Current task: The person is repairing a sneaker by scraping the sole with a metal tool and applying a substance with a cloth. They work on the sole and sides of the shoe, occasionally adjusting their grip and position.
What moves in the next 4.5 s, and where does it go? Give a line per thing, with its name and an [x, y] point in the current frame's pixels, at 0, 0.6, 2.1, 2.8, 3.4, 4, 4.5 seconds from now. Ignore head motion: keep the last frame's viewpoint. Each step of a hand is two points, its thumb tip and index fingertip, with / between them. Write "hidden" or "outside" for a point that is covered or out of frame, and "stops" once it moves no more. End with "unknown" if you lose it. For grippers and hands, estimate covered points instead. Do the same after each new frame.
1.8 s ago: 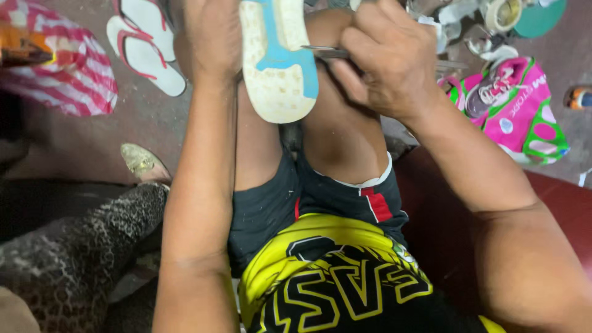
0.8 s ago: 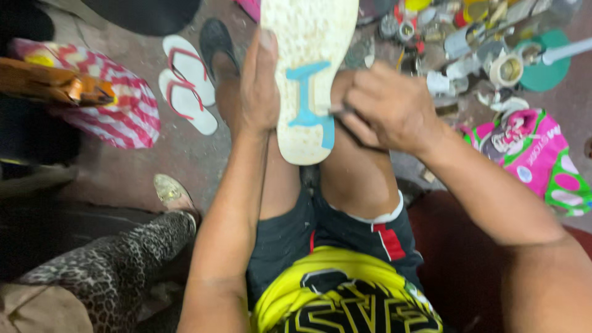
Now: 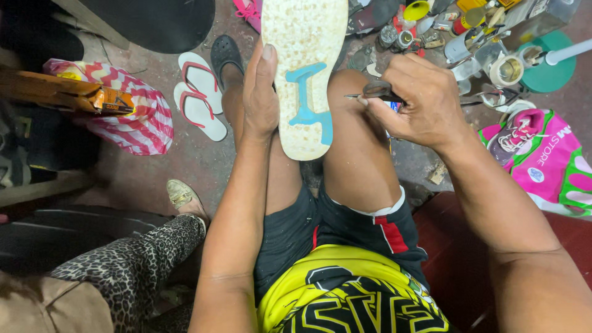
black sneaker with white and blue sole: [304, 69] [331, 109] [335, 106] [356, 105] [351, 101] [290, 104] [250, 111]
metal scissors: [377, 93] [409, 91] [387, 91] [363, 121] [347, 114] [469, 91] [370, 100]
left hand: [265, 53]/[278, 29] [341, 81]/[353, 62] [297, 155]/[277, 94] [356, 163]/[307, 133] [356, 165]/[291, 129] [300, 161]/[242, 136] [223, 153]/[246, 141]
right hand: [369, 99]/[384, 91] [388, 95]/[406, 94] [382, 97]/[394, 91] [363, 122]/[371, 114] [348, 121]/[362, 112] [452, 66]/[465, 63] [348, 89]/[363, 91]

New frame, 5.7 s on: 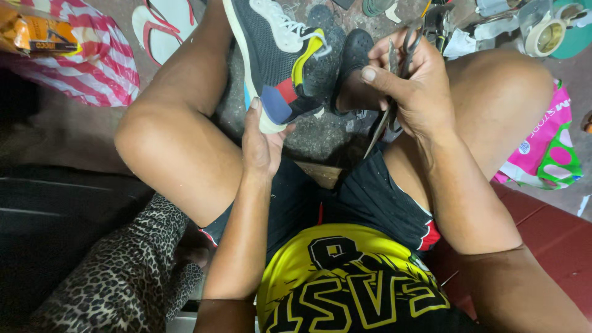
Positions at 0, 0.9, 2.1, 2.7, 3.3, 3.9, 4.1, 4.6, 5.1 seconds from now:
black sneaker with white and blue sole: [273, 56] [270, 71] [342, 100] [329, 110] [319, 145] [328, 137] [332, 134] [335, 131] [346, 123]
metal scissors: [390, 93] [326, 127] [398, 58] [368, 66] [377, 121] [382, 115] [390, 104] [390, 107] [392, 111]
left hand: [252, 101]/[274, 91] [268, 103]/[275, 88] [318, 149]/[315, 127] [317, 128]/[313, 102] [290, 140]/[310, 123] [287, 116]/[294, 84] [313, 125]/[303, 76] [358, 109]/[325, 56] [372, 109]/[333, 66]
right hand: [365, 74]/[378, 55] [325, 146]/[317, 121] [351, 74]/[382, 12] [328, 90]/[353, 41] [368, 114]/[334, 60] [372, 100]/[340, 58] [385, 93]/[350, 54] [370, 108]/[353, 58] [389, 107]/[359, 52]

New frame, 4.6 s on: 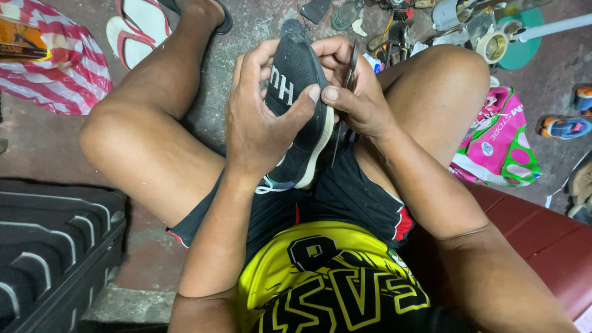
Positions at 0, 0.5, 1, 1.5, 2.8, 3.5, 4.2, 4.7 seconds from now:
black sneaker with white and blue sole: [298, 116] [306, 107] [310, 105] [315, 99] [251, 59] [272, 47] [272, 56] [279, 71]
metal scissors: [347, 93] [349, 96] [352, 96] [360, 84] [351, 151] [358, 159] [367, 159] [370, 69]
left hand: [316, 92]/[282, 42] [328, 91]/[286, 47] [334, 108]/[285, 46] [340, 104]/[295, 44] [344, 138]/[371, 117] [353, 134]/[381, 114] [351, 139]/[375, 122] [352, 148]/[381, 136]
right hand: [328, 92]/[312, 50] [344, 89]/[317, 44] [348, 87]/[321, 49] [354, 83]/[328, 41] [358, 60]/[315, 73] [364, 56]/[319, 68] [369, 67]/[314, 60] [391, 85]/[312, 67]

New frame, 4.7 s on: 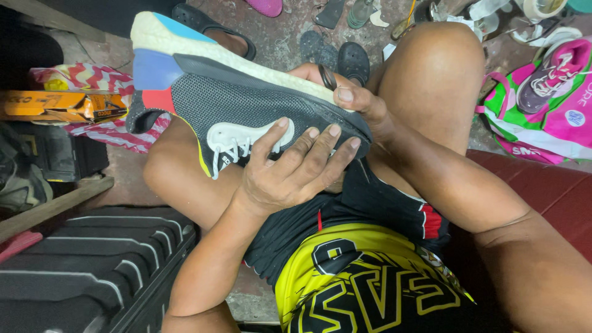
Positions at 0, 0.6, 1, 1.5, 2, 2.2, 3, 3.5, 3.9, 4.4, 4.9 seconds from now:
black sneaker with white and blue sole: [245, 102] [240, 97] [238, 87] [235, 94] [246, 76] [249, 73] [248, 65] [252, 79] [251, 83] [250, 86] [251, 79]
metal scissors: [327, 80] [333, 78] [347, 83] [352, 84] [347, 77] [345, 75] [338, 64] [324, 69] [358, 161] stops
left hand: [333, 153]/[354, 138] [333, 156]/[360, 141] [234, 145]/[196, 119] [195, 78]/[189, 91] [192, 53]/[186, 77] [196, 50]/[192, 76] [327, 137]/[330, 107] [327, 141]/[323, 106] [325, 142]/[317, 111] [327, 142]/[323, 110] [334, 141]/[331, 108]
right hand: [340, 93]/[283, 88] [344, 95]/[286, 80] [350, 107]/[291, 67] [343, 118]/[295, 67] [365, 72]/[290, 70] [365, 70]/[289, 70] [346, 71]/[301, 66] [335, 74]/[295, 80] [330, 72]/[294, 81] [336, 73]/[295, 78] [348, 65]/[306, 85]

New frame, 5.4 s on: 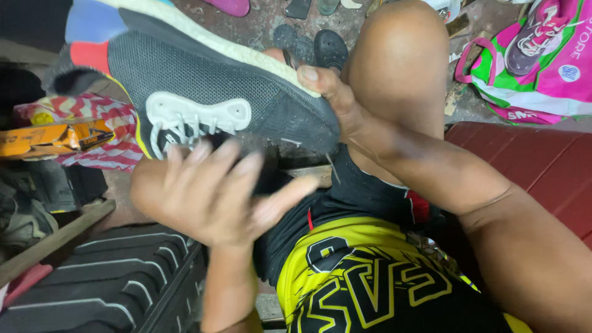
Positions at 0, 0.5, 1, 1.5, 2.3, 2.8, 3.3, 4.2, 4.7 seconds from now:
black sneaker with white and blue sole: [190, 79] [182, 81] [170, 126] [231, 81] [254, 71] [263, 67] stops
metal scissors: [329, 162] [268, 90] [366, 33] [399, 80] [414, 103] stops
small grey scrap of cloth: hidden hidden hidden hidden hidden [370, 94] [355, 59] [346, 53] [346, 52]
left hand: [294, 177]/[245, 147] [206, 147]/[220, 105] [144, 155]/[165, 88] [219, 92]/[233, 73] [253, 76]/[264, 80] [271, 77]/[262, 93] [354, 54]/[356, 55] [348, 62]/[345, 42] [347, 60]/[341, 58]
right hand: [306, 75]/[260, 77] [277, 131]/[247, 73] [380, 78]/[359, 28] unknown

